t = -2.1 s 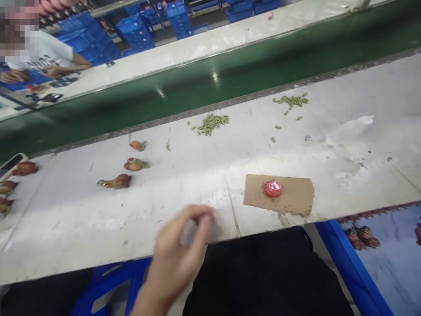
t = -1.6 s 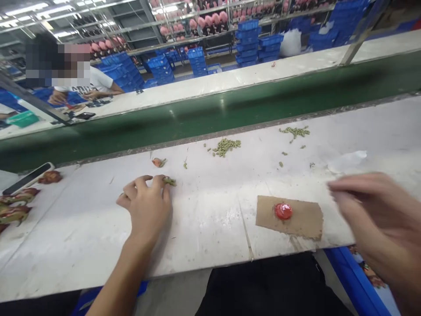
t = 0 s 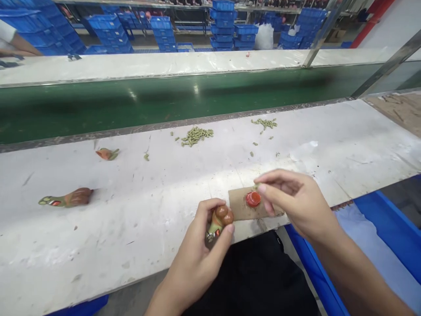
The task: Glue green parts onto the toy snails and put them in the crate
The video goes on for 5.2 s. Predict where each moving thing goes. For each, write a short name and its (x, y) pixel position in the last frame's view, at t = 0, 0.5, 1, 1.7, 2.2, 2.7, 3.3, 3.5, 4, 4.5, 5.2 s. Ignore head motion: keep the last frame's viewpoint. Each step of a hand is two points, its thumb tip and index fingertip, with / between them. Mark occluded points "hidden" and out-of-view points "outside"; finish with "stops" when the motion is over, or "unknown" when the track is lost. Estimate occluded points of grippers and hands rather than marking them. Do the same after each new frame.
brown and green toy snail: (220, 222) (250, 233) (251, 233) (250, 220) (247, 222) (251, 220) (253, 223) (253, 222) (248, 226) (236, 225) (250, 225)
small green plastic part: (255, 187) (266, 231) (263, 229) (258, 193) (261, 195) (259, 214) (253, 220) (252, 220) (243, 212) (237, 207) (250, 207)
small green plastic part: hidden hidden hidden hidden hidden hidden hidden hidden hidden (263, 170) (258, 193)
left hand: (227, 221)/(228, 207) (260, 229)/(267, 247) (254, 235)/(262, 239) (249, 226)/(254, 222) (247, 226)/(252, 220) (245, 225)/(250, 220) (250, 231)/(254, 221) (248, 232)/(253, 224) (237, 221)/(238, 219) (245, 227)/(236, 215) (251, 227)/(252, 210)
right hand: (250, 189)/(252, 188) (266, 230)/(265, 230) (265, 224)/(264, 224) (263, 193)/(254, 198) (265, 196)/(257, 200) (260, 211)/(259, 210) (256, 218)/(252, 219) (254, 221)/(248, 222) (259, 143)/(253, 140) (260, 169)/(261, 171) (263, 193)/(258, 199)

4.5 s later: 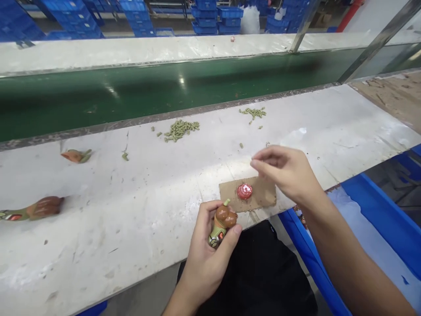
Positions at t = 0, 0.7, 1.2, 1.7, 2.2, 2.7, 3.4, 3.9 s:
brown and green toy snail: (222, 223) (239, 221) (239, 218) (233, 222) (232, 223) (233, 224) (233, 218) (245, 224)
small green plastic part: (227, 202) (240, 201) (240, 199) (235, 203) (231, 210) (233, 212) (232, 202) (246, 209)
small green plastic part: (252, 162) (247, 185) (251, 189) (253, 187) (248, 211) (246, 212) (244, 211) (256, 220)
left hand: (235, 222)/(226, 211) (242, 221)/(243, 204) (243, 219)/(243, 203) (243, 219)/(240, 212) (246, 227)/(242, 217) (247, 228)/(244, 219) (243, 222)/(247, 224) (253, 222)/(264, 235)
right hand: (249, 161)/(250, 162) (252, 185)/(248, 192) (257, 189)/(252, 197) (255, 187)/(251, 192) (247, 209)/(245, 209) (246, 211)/(244, 211) (246, 209)/(240, 211) (256, 216)/(252, 221)

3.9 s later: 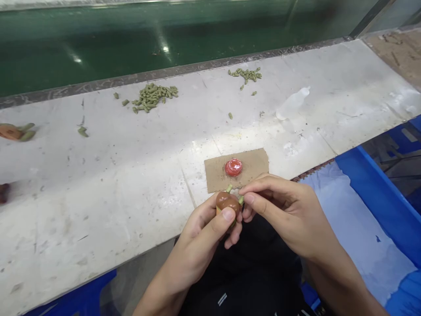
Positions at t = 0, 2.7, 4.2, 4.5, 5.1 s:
brown and green toy snail: (4, 192) (76, 185) hidden hidden (217, 202)
small green plastic part: hidden hidden hidden (221, 141) (233, 163)
left hand: (237, 203)/(251, 216) (66, 192)/(63, 193) unknown
right hand: (241, 196)/(236, 201) (239, 122)/(227, 115) (154, 129)/(151, 123) (216, 141)/(218, 146) (237, 159)/(229, 165)

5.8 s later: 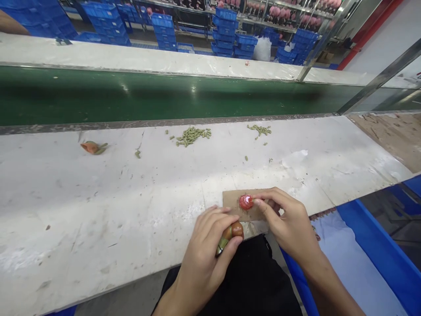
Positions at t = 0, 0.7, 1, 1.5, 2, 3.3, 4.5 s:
brown and green toy snail: (231, 234) (231, 231) (233, 232) (229, 237) (224, 226) (231, 231) (235, 236)
small green plastic part: (253, 200) (246, 217) (245, 219) (241, 223) (231, 209) (231, 211) (233, 221)
small green plastic part: (246, 158) (246, 158) (246, 158) (246, 158) hidden (251, 197) (250, 218)
left hand: (233, 233)/(240, 221) (240, 229)/(242, 220) (241, 230)/(244, 221) (239, 232)/(240, 225) (225, 216)/(226, 215) (243, 228)/(237, 229) (244, 238)/(246, 228)
right hand: (257, 198)/(250, 202) (247, 213)/(247, 214) (245, 216)/(244, 218) (242, 222)/(237, 221) (253, 151)/(249, 151) (256, 195)/(248, 197) (250, 215)/(248, 215)

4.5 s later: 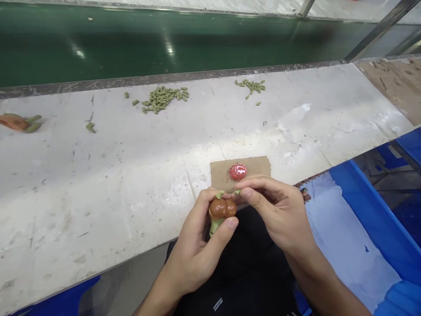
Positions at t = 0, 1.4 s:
brown and green toy snail: (222, 212) (236, 228)
small green plastic part: (219, 196) (236, 207)
small green plastic part: (237, 192) (255, 215)
left hand: (232, 213)/(235, 202) (250, 229)/(249, 225)
right hand: (238, 188)/(235, 188) (263, 220)/(252, 201)

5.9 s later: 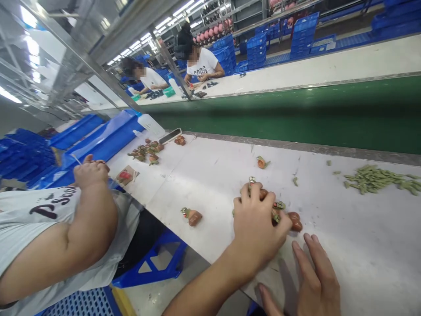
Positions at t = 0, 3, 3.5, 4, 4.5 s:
bunch of toy snails: (273, 209) (285, 215) stops
handful of toy snails: hidden (176, 163) (253, 225) (294, 254) (294, 254)
brown and green toy snail: hidden hidden (276, 256) (276, 256) (279, 247)
left hand: (277, 212)/(275, 210) (183, 160)/(178, 155) (256, 226)/(256, 217) (282, 259)/(291, 238) (314, 279)/(315, 265)
right hand: (271, 268)/(298, 248) (276, 255)/(284, 231) (319, 277)/(303, 243) outside/(349, 286) outside/(385, 201)

